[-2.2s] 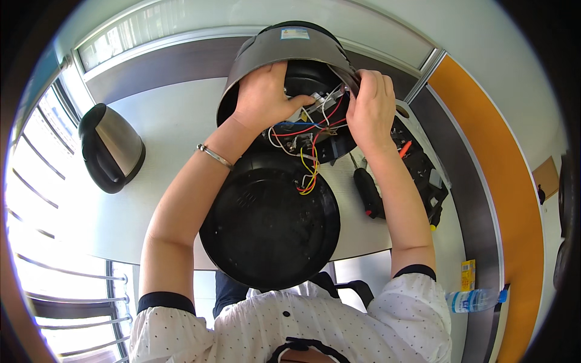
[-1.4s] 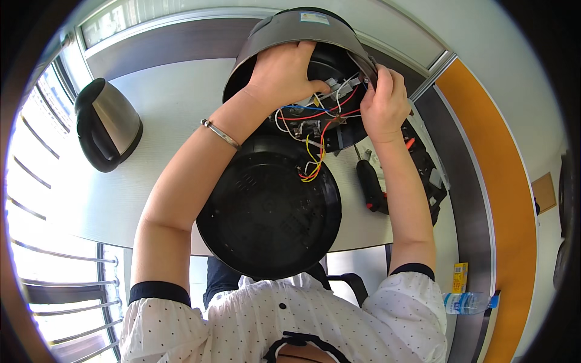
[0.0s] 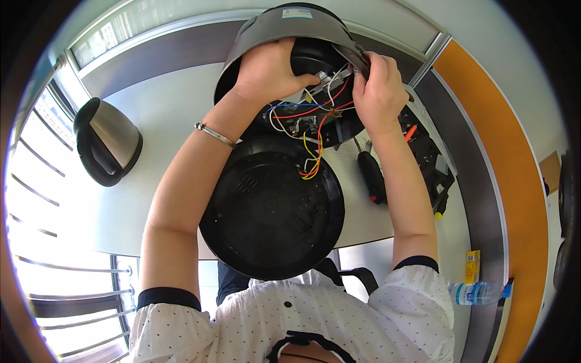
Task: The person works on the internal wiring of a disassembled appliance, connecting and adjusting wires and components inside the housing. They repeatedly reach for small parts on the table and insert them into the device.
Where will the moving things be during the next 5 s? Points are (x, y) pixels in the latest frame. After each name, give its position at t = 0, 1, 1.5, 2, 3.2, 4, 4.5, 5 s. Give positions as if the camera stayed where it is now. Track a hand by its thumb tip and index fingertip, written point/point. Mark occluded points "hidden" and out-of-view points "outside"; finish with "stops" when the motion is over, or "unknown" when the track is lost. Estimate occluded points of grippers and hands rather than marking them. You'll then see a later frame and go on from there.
gray cooker housing with wiring: (289, 76) (302, 75) (302, 73) (305, 73) (302, 83) (304, 80) (302, 75) (303, 74)
small white part: hidden hidden hidden hidden (374, 149) hidden hidden (387, 133)
left hand: (315, 77)/(296, 39) (309, 81)/(295, 33) (308, 79)/(291, 35) (311, 80)/(294, 35) (303, 75)/(284, 31) (306, 77)/(290, 38) (308, 79)/(290, 38) (312, 79)/(292, 36)
right hand: (356, 70)/(366, 54) (350, 70)/(363, 54) (357, 76)/(362, 51) (359, 67)/(363, 58) (386, 153)/(382, 148) (377, 153)/(376, 151) (377, 153)/(378, 150) (386, 138)/(385, 127)

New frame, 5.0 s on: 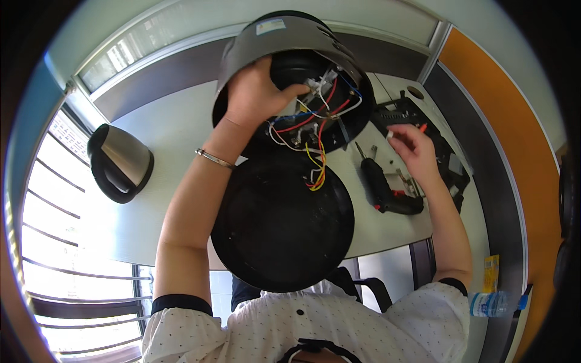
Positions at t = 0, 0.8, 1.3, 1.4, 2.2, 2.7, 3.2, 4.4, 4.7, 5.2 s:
metal lever bracket: (411, 185) (411, 185) (411, 185) (411, 185) (412, 179) (415, 164) (413, 162) (357, 126) (347, 112) (336, 103)
small white part: (389, 135) (400, 157) (393, 159) stops
left hand: (304, 88)/(276, 48) (293, 82)/(266, 43) (291, 82)/(266, 42) (291, 82)/(265, 42) (290, 82)/(263, 43) (298, 85)/(276, 48) (297, 85)/(275, 47) (301, 86)/(275, 49) (302, 86)/(277, 50) (304, 85)/(274, 56)
right hand: (390, 140)/(388, 128) (401, 160)/(401, 153) (391, 161)/(393, 152) (396, 160)/(396, 152) (411, 185)/(413, 182) (416, 163)/(415, 167) (413, 163)/(408, 157) (361, 121)/(349, 117) (353, 106)/(341, 103) (343, 99)/(332, 95)

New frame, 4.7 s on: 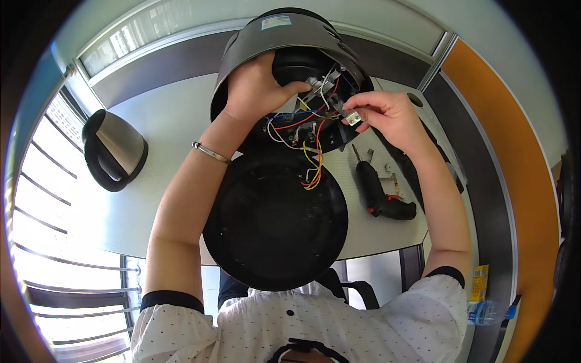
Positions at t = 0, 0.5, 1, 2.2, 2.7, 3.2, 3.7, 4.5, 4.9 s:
metal lever bracket: (349, 114) (341, 105) (327, 94) (324, 88) (324, 90) (323, 92) (329, 101) (331, 107) (335, 92)
right hand: (354, 109)/(343, 106) (345, 101)/(335, 97) (333, 95)/(325, 89) (333, 91)/(331, 88) (329, 87)/(327, 84) (330, 91)/(326, 86) (337, 102)/(332, 95) (341, 103)/(332, 97) (346, 98)/(341, 91)

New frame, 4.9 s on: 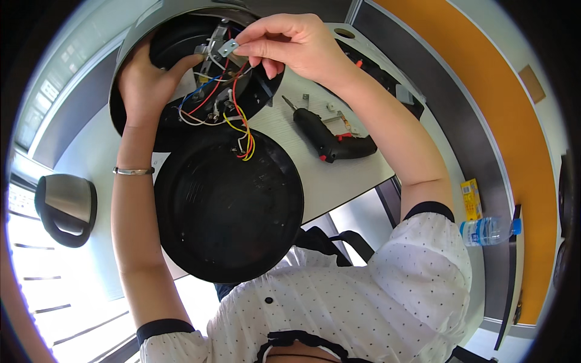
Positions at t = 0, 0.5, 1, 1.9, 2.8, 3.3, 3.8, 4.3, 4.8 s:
metal lever bracket: (228, 49) (259, 48) (269, 48) (349, 109) (331, 109) (339, 115) (324, 108) (269, 72) (249, 56)
left hand: (197, 53)/(163, 26) (205, 54)/(168, 26) (204, 53)/(169, 26) (185, 57)/(154, 28) (184, 57)/(153, 29) (185, 58)/(152, 29) (193, 58)/(158, 31) (198, 58)/(162, 31) (206, 55)/(168, 35)
right hand: (245, 50)/(237, 45) (265, 48)/(261, 46) (277, 42)/(273, 53) (361, 113)/(357, 113) (336, 115)/(335, 112) (334, 110)/(339, 113) (321, 103)/(325, 108) (265, 63)/(274, 71) (246, 52)/(253, 61)

